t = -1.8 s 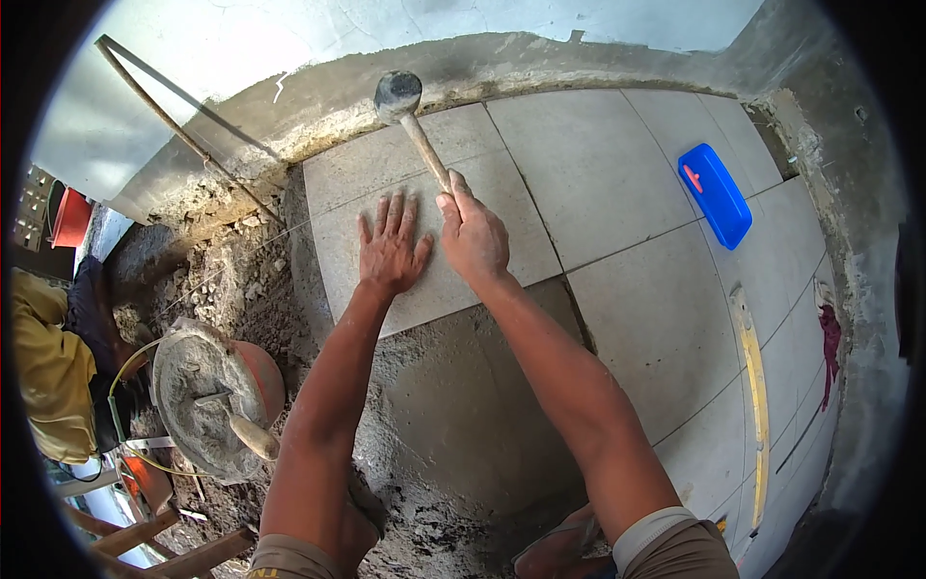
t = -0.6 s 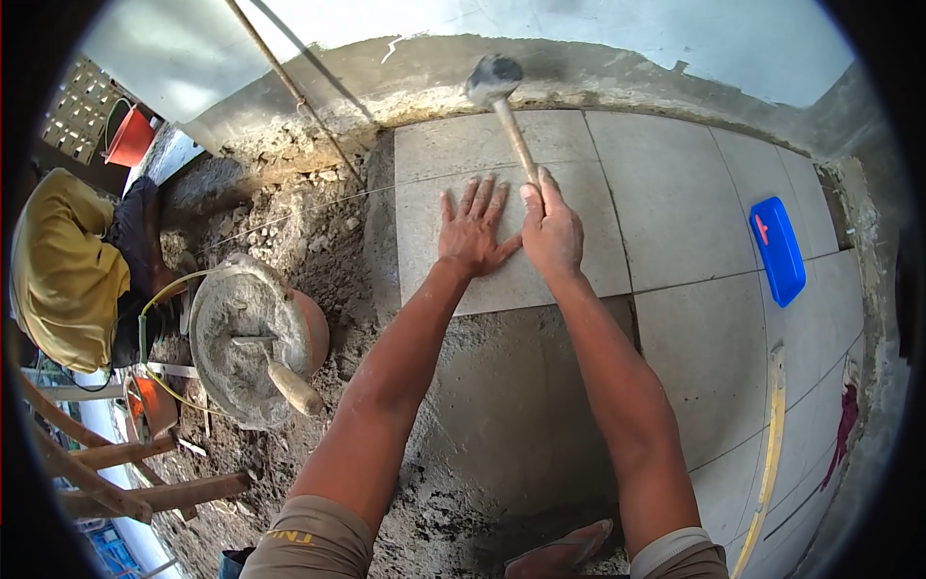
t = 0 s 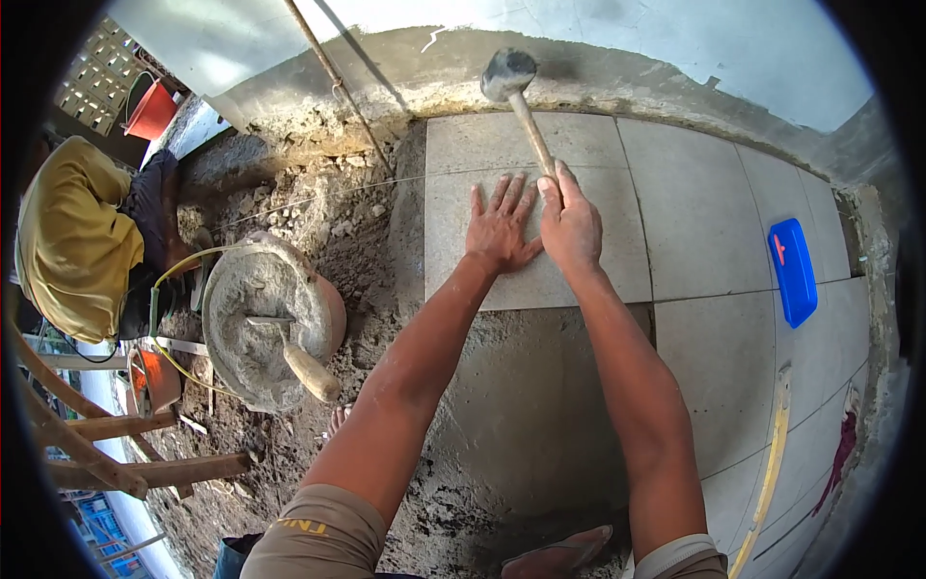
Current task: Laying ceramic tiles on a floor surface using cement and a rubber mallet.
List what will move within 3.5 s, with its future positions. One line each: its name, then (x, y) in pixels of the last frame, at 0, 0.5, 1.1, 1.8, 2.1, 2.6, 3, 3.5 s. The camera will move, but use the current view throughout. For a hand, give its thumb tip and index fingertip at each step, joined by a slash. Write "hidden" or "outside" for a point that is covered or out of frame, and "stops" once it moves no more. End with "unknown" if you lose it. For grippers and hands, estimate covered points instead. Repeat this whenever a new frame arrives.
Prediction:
rubber mallet with wooden handle: (524, 116) (524, 147) (559, 149) (560, 147) (586, 180) (584, 284) (581, 307) (581, 304)
right hand: (545, 186)/(557, 169) (548, 202)/(561, 190) (576, 203)/(589, 192) (575, 213)/(587, 201) (591, 267)/(606, 244) (592, 358)/(611, 330) (588, 372)/(607, 344) (590, 369)/(607, 341)

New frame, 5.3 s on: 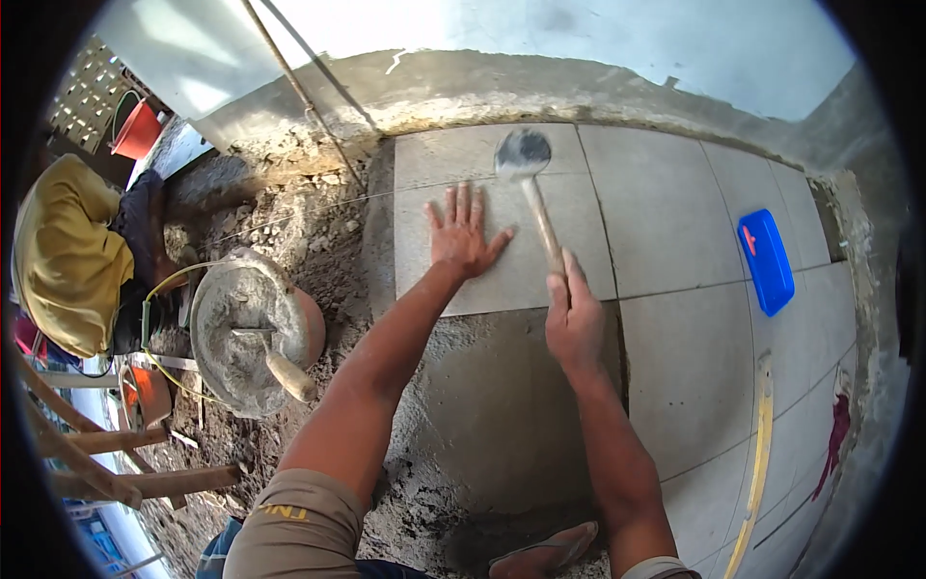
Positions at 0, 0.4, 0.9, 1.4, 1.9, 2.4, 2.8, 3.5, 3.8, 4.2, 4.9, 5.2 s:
rubber mallet with wooden handle: (535, 200) (497, 149) (513, 103) (480, 128) (485, 130) (493, 144) (552, 225) (577, 296) (575, 307) (563, 317) (564, 324) (549, 323)
left hand: (505, 230)/(470, 187) (509, 233)/(473, 187) (512, 233)/(474, 188) (508, 234)/(475, 188) (501, 236)/(470, 190) (506, 236)/(468, 189) (507, 227)/(459, 186) (348, 193)/(349, 191) (325, 156)/(312, 143) (342, 169)/(335, 156) (335, 191)/(327, 191) (372, 253)/(363, 262)
right hand: (546, 286)/(559, 258) (517, 211)/(529, 192) (522, 182)/(535, 156) (505, 193)/(514, 171) (506, 191)/(519, 172) (517, 212)/(528, 197) (567, 300)/(575, 280) (580, 370)/(581, 350) (572, 385)/(576, 364) (563, 391)/(570, 370) (563, 403)/(570, 381) (553, 400)/(560, 379)

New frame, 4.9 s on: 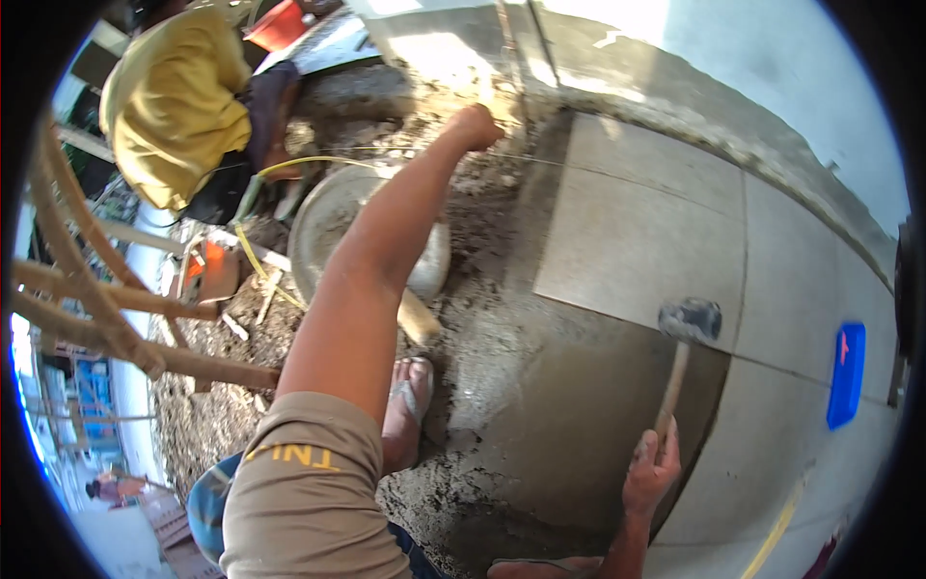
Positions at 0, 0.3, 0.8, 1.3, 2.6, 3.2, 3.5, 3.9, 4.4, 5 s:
rubber mallet with wooden handle: (680, 359) (668, 352) (665, 357) (674, 359) (694, 340) (679, 231) (673, 187) (627, 149) (657, 137) (655, 172)
left hand: (504, 142)/(492, 140) (533, 217)/(513, 222) (482, 228)/(466, 217) (596, 279)/(604, 240) (659, 269)/(629, 203) unknown
right hand: (650, 433)/(661, 415) (643, 427)/(653, 410) (637, 427)/(654, 408) (644, 426)/(656, 407) (668, 409)/(678, 393) (675, 310)/(689, 288) (682, 262)/(693, 237) (648, 203)/(657, 183) (667, 205)/(677, 185) (665, 229)/(674, 218)

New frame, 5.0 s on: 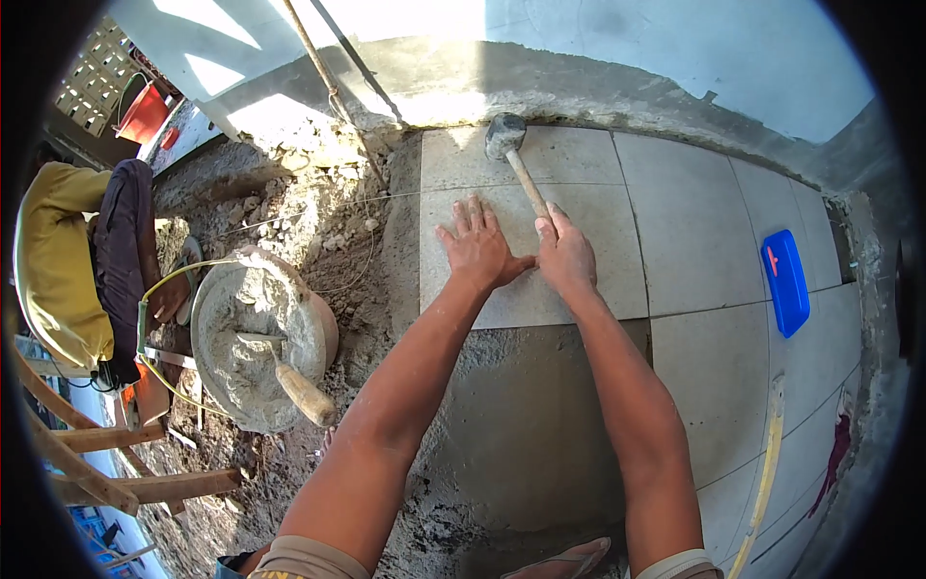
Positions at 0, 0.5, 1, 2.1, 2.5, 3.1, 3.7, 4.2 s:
rubber mallet with wooden handle: (519, 166) (525, 149) (547, 113) (531, 132) (533, 125) (542, 103) (546, 157) (553, 151)
left hand: (536, 261)/(482, 205) (539, 267)/(509, 205) (535, 266)/(505, 202) (531, 268)/(516, 207) (534, 268)/(519, 206) (527, 274)/(512, 203) unknown
right hand: (544, 222)/(553, 206) (549, 192)/(559, 174) (558, 186)/(569, 167) (548, 198)/(561, 175) (546, 202)/(561, 178) (551, 190)/(566, 173) (558, 229)/(569, 212) (570, 208)/(580, 199)

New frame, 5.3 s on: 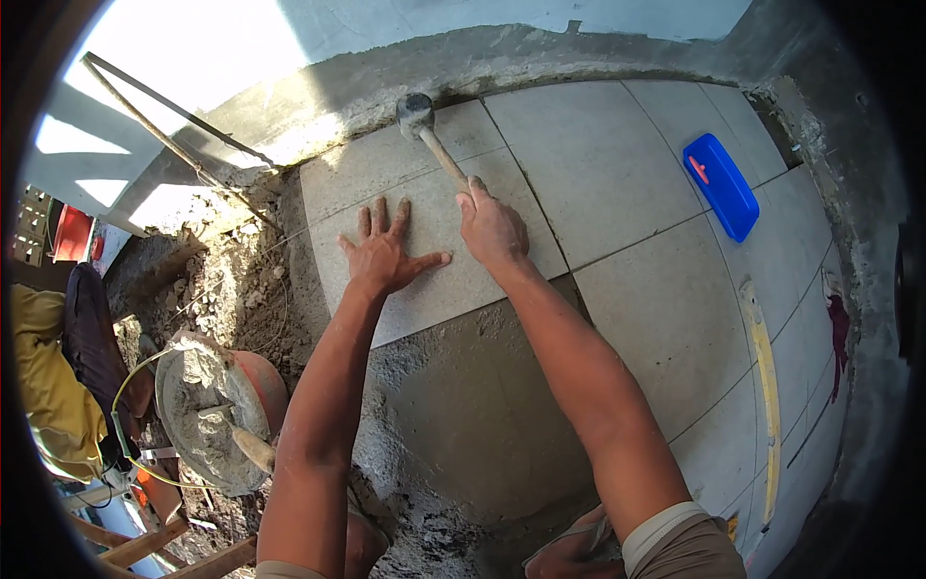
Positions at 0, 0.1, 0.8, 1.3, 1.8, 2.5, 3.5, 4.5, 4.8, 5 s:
rubber mallet with wooden handle: (434, 143) (430, 137) (507, 254) (526, 277) (503, 294) (540, 283) (527, 292) (443, 323) stops
right hand: (459, 199)/(473, 184) (462, 206)/(475, 190) (537, 321)/(547, 295) (548, 358)/(559, 326) (535, 369)/(544, 336) (557, 357)/(567, 327) (550, 363)/(565, 329) (489, 393)/(493, 355) (491, 387)/(494, 353) (493, 379)/(498, 345)

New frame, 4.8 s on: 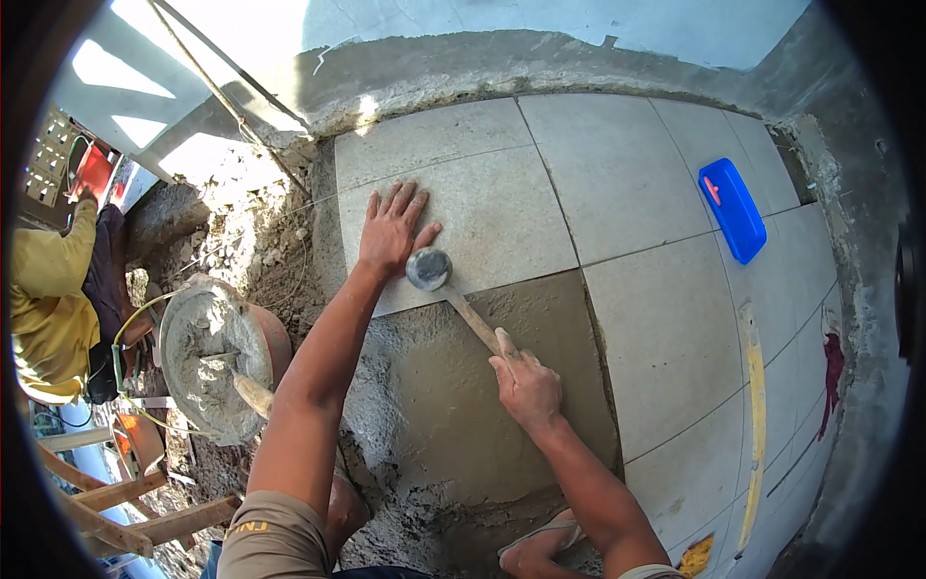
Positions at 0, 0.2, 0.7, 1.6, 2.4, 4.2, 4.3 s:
rubber mallet with wooden handle: (457, 300) (460, 293) (476, 297) (500, 290) (504, 250) (661, 286) (673, 301)
left hand: (437, 229)/(421, 191) (439, 228)/(423, 194) (437, 227)/(422, 192) (456, 237)/(424, 192) (453, 231)/(423, 191) (413, 217)/(393, 179) (417, 215)/(399, 178)
right hand: (494, 366)/(501, 333) (497, 359)/(506, 326) (506, 363)/(516, 331) (530, 356)/(540, 327) (531, 323)/(540, 295) (663, 403)/(677, 380) (654, 478)/(666, 455)

